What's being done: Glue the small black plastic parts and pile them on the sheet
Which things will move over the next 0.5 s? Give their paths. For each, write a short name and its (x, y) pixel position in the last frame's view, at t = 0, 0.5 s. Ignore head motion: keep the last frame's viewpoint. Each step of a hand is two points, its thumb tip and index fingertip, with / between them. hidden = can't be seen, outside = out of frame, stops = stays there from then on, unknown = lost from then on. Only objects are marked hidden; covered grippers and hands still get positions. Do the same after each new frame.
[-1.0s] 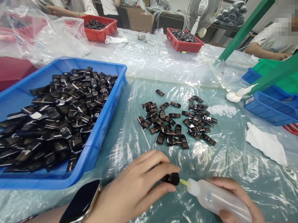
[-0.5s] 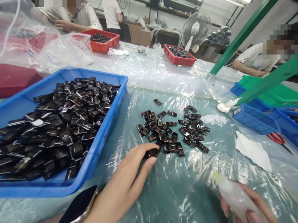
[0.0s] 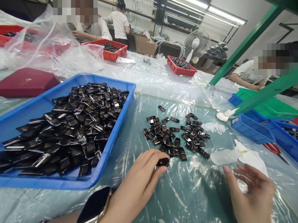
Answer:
left hand: (164, 165)/(170, 158) (167, 171)/(177, 160)
right hand: (221, 168)/(236, 165) (172, 173)/(168, 175)

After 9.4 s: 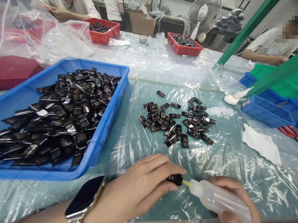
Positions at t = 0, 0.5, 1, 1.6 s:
translucent glue bottle with yellow nozzle: hidden (247, 184) (238, 156) (238, 156)
small black plastic part: (175, 179) (162, 150) (161, 152) (166, 158)
left hand: (176, 185)/(188, 175) (164, 155)/(172, 148) (161, 158)/(167, 156) (164, 162)/(176, 153)

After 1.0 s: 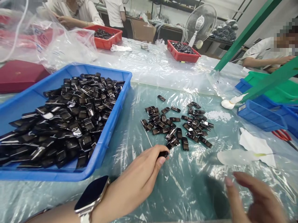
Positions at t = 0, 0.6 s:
small black plastic part: (163, 154) (168, 160)
left hand: (164, 160)/(169, 158) (166, 164)/(178, 154)
right hand: (217, 184)/(233, 172) (184, 169)/(180, 171)

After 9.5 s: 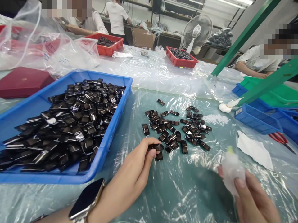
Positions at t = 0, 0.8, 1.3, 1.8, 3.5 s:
translucent glue bottle with yellow nozzle: (233, 172) (230, 148) stops
small black plastic part: (156, 147) (161, 154) (164, 161) (174, 178) (155, 146)
left hand: (154, 151)/(160, 146) (161, 156)/(164, 153) (166, 166)/(170, 161) (172, 177)/(184, 175) (162, 158)/(163, 144)
right hand: (234, 175)/(228, 165) (226, 125)/(225, 121) (220, 121)/(218, 119) unknown

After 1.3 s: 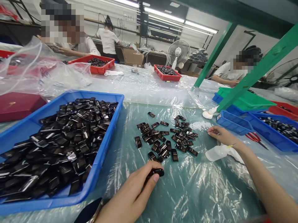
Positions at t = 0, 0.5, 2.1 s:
small black plastic part: (157, 172) (165, 187) (149, 159)
left hand: (158, 176)/(162, 171) (164, 186)/(175, 183) (156, 170)/(156, 156)

